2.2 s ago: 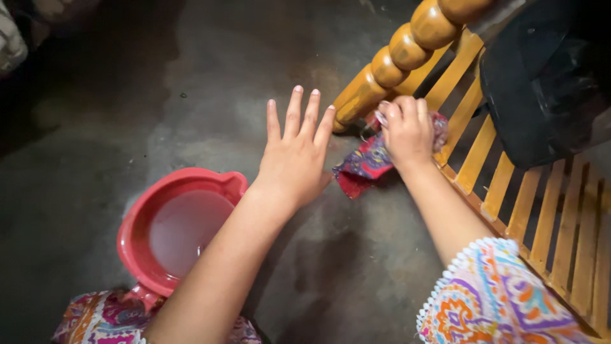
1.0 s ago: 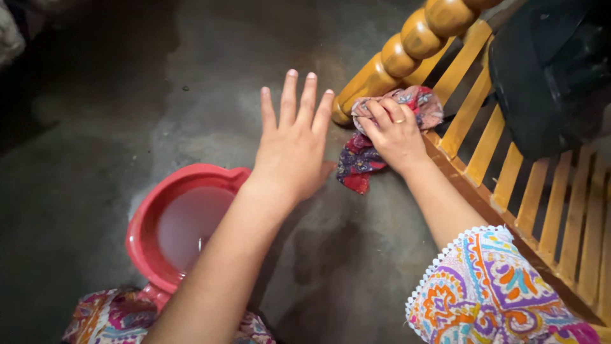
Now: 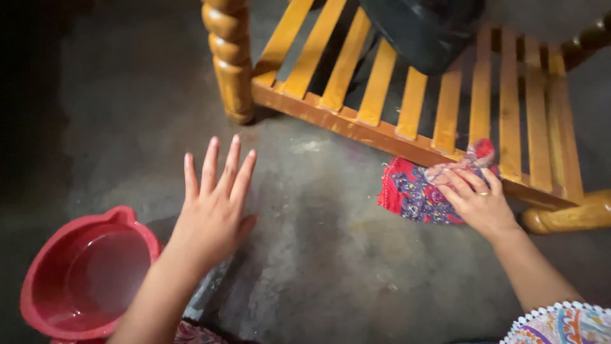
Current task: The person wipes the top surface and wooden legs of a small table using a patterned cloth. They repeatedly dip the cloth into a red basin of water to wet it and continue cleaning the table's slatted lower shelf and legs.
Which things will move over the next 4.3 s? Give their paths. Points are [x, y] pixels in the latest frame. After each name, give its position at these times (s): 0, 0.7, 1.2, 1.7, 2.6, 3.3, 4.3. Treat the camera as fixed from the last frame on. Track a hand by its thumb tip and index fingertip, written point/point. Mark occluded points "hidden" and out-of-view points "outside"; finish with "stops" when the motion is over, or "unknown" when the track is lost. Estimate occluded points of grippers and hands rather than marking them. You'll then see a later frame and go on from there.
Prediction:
red and purple patterned cloth: [430, 189] [429, 145] [427, 176] [468, 195] [568, 204] [555, 189] [562, 214]
left hand: [254, 222]/[253, 150] [366, 171]/[376, 94] [382, 166]/[360, 88] [376, 164]/[362, 86] [372, 169]/[360, 86] [355, 168]/[357, 86] [350, 168]/[352, 86]
right hand: [456, 199]/[443, 186] [396, 147]/[393, 131] [434, 162]/[427, 145] [482, 184]/[477, 168] [590, 209]/outside [498, 193]/[546, 176] [568, 203]/[594, 180]

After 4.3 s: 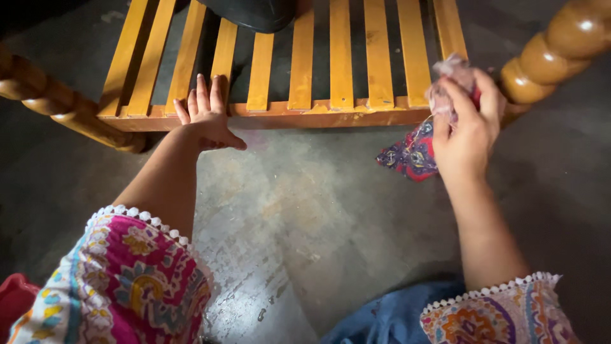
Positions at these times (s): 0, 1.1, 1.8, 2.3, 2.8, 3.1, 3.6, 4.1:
red and purple patterned cloth: [432, 129] [419, 122] [410, 123] [409, 123] [406, 130] [408, 132] [406, 133] [415, 127]
right hand: [438, 115]/[444, 84] [414, 135]/[464, 111] [424, 115]/[438, 81] [440, 108]/[439, 80] [432, 106]/[436, 84] [431, 99]/[435, 74] [428, 100]/[433, 76] [444, 102]/[445, 75]

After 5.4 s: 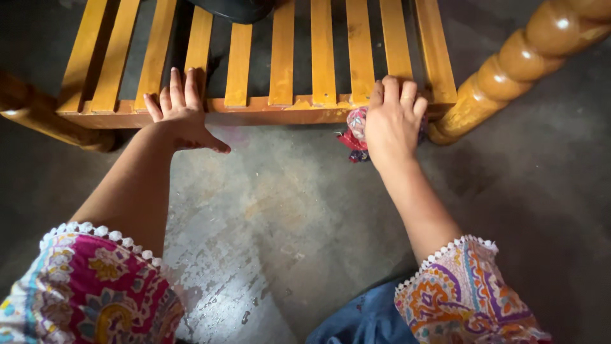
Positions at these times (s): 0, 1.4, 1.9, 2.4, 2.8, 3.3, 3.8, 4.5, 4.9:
red and purple patterned cloth: [363, 132] [376, 134] [377, 157] [364, 142] [337, 129] [337, 136] [336, 141] [334, 140] [330, 151]
right hand: [376, 105]/[380, 83] [391, 116]/[391, 91] [397, 174]/[407, 134] [361, 130]/[379, 128] [347, 109]/[343, 93] [346, 110]/[344, 98] [343, 125]/[336, 113] [347, 120]/[347, 98] [343, 158]/[335, 129]

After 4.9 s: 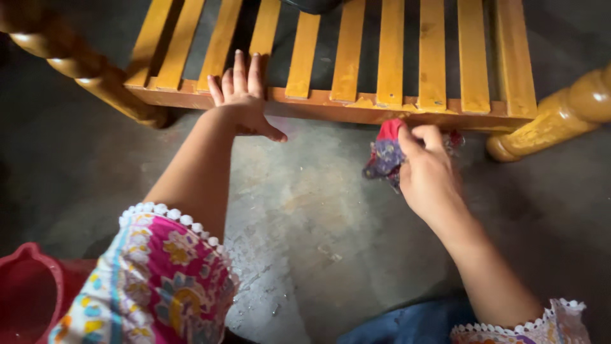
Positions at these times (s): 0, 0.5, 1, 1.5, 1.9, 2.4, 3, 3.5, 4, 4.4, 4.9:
red and purple patterned cloth: [391, 153] [408, 147] [412, 154] [390, 151] [362, 150] [381, 146] [366, 155] [361, 158] [356, 155] [341, 155] [336, 158]
left hand: [282, 146]/[253, 53] [281, 145]/[252, 52] [278, 147]/[251, 53] [279, 145]/[253, 52] [279, 145]/[254, 53] [280, 146]/[253, 54] [279, 146]/[254, 55] [279, 145]/[253, 54] [271, 138]/[258, 57] [236, 152]/[229, 83] [218, 149]/[196, 78]
right hand: [406, 162]/[400, 131] [356, 115]/[359, 88] [363, 112]/[355, 92] [333, 117]/[323, 104] [365, 123]/[355, 114] [327, 105]/[327, 92] [308, 114]/[305, 99] [297, 126]/[285, 111] [272, 90]/[275, 75] [281, 118]/[276, 96] [270, 108]/[271, 92]

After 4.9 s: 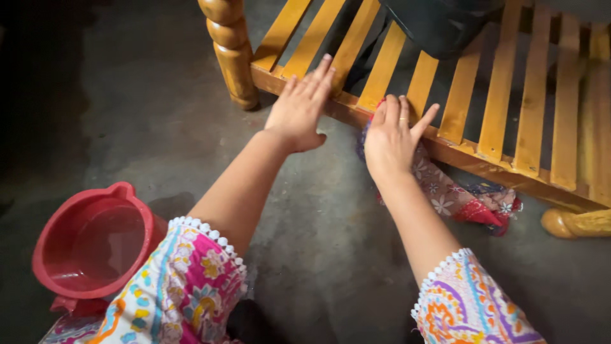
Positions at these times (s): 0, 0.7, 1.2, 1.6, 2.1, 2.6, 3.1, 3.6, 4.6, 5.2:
red and purple patterned cloth: [432, 183] [376, 149] [385, 158] [374, 154] [356, 155] [407, 170] [326, 123] [336, 141] [366, 140] [313, 134]
left hand: [320, 140]/[330, 69] [290, 133]/[309, 67] [290, 131]/[309, 67] [290, 132]/[307, 67] [290, 135]/[308, 70] [290, 136]/[304, 72] [285, 180]/[275, 116] [280, 173]/[263, 107] [276, 167]/[252, 99] [272, 162]/[243, 96]
right hand: [381, 118]/[387, 103] [383, 126]/[367, 100] [384, 126]/[361, 98] [370, 142]/[365, 108] [343, 113]/[350, 95] [349, 115]/[347, 96] [329, 93]/[315, 72] [335, 112]/[326, 105] [309, 92]/[309, 65] [315, 91]/[296, 61]

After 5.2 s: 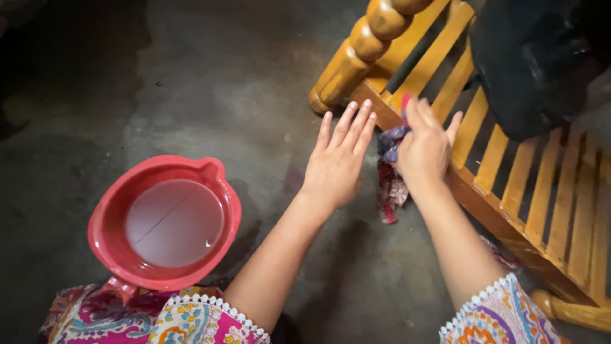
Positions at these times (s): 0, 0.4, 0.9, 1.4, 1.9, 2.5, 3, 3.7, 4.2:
red and purple patterned cloth: [393, 167] [380, 172] [373, 179] [388, 186] [412, 197] [373, 187] [422, 221] [506, 294] [493, 284]
left hand: [354, 178]/[371, 114] [353, 171]/[365, 113] [350, 172]/[358, 115] [343, 179]/[351, 119] [345, 184]/[357, 122] [339, 173]/[352, 125] [356, 217]/[388, 182] [419, 278]/[466, 242] [438, 305]/[489, 265]
right hand: [416, 133]/[410, 101] [387, 105]/[395, 86] [373, 115]/[370, 86] [388, 131]/[383, 104] [426, 161]/[417, 131] [361, 121]/[367, 83] [440, 204]/[428, 177] [557, 309]/[579, 300] [487, 290]/[545, 297]

